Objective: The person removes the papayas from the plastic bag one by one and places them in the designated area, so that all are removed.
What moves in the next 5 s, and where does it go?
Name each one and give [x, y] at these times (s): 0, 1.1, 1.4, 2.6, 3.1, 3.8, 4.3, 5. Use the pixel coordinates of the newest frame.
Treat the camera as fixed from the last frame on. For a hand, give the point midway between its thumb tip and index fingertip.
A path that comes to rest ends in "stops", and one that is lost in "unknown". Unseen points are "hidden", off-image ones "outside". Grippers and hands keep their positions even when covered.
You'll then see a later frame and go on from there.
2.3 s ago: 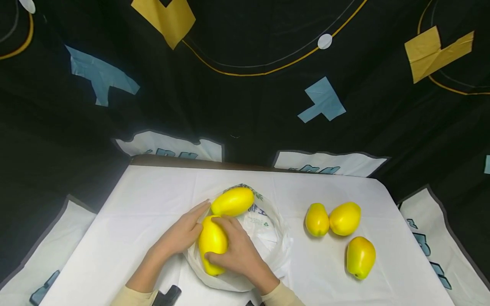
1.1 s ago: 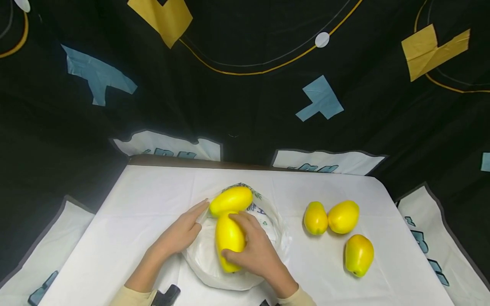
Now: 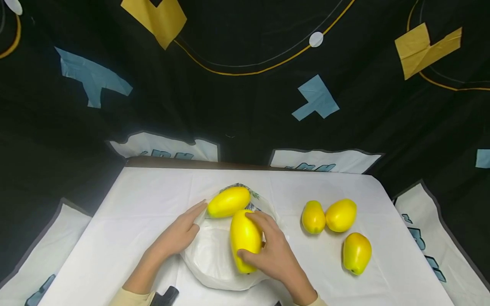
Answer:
long yellow papaya: [246, 241] [273, 242] [280, 244] [303, 255] [305, 261] stops
right hand: [237, 232] [264, 231] [271, 233] [294, 243] [296, 250] [297, 240] [274, 228] [246, 218]

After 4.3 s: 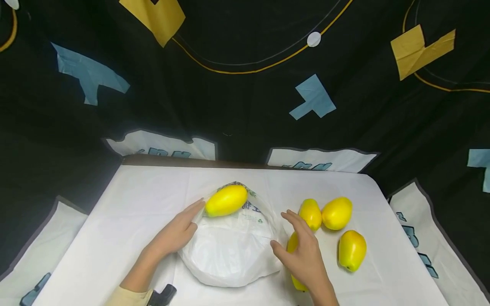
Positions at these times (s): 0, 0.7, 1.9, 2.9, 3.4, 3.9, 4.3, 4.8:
oval yellow papaya: [227, 201] [227, 201] [227, 201] [224, 201] [225, 203] [228, 205] [229, 209] [230, 212]
right hand: [271, 226] [244, 216] [222, 203] [213, 200] [213, 204] [217, 207] [218, 211] [223, 211]

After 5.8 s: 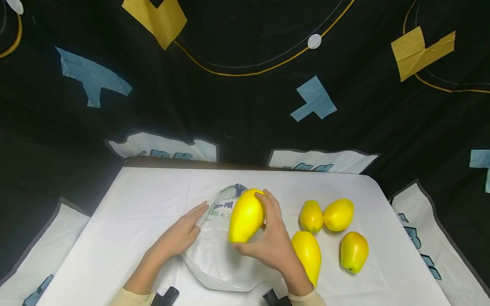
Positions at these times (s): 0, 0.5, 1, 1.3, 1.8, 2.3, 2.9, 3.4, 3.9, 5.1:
oval yellow papaya: [247, 216] [262, 215] [279, 220] [288, 221] [298, 226] [309, 235] [327, 252] [336, 261] [344, 280] hidden
right hand: [239, 217] [255, 216] [270, 221] [280, 222] [289, 226] [301, 232] [319, 248] [328, 258] [338, 272] unknown

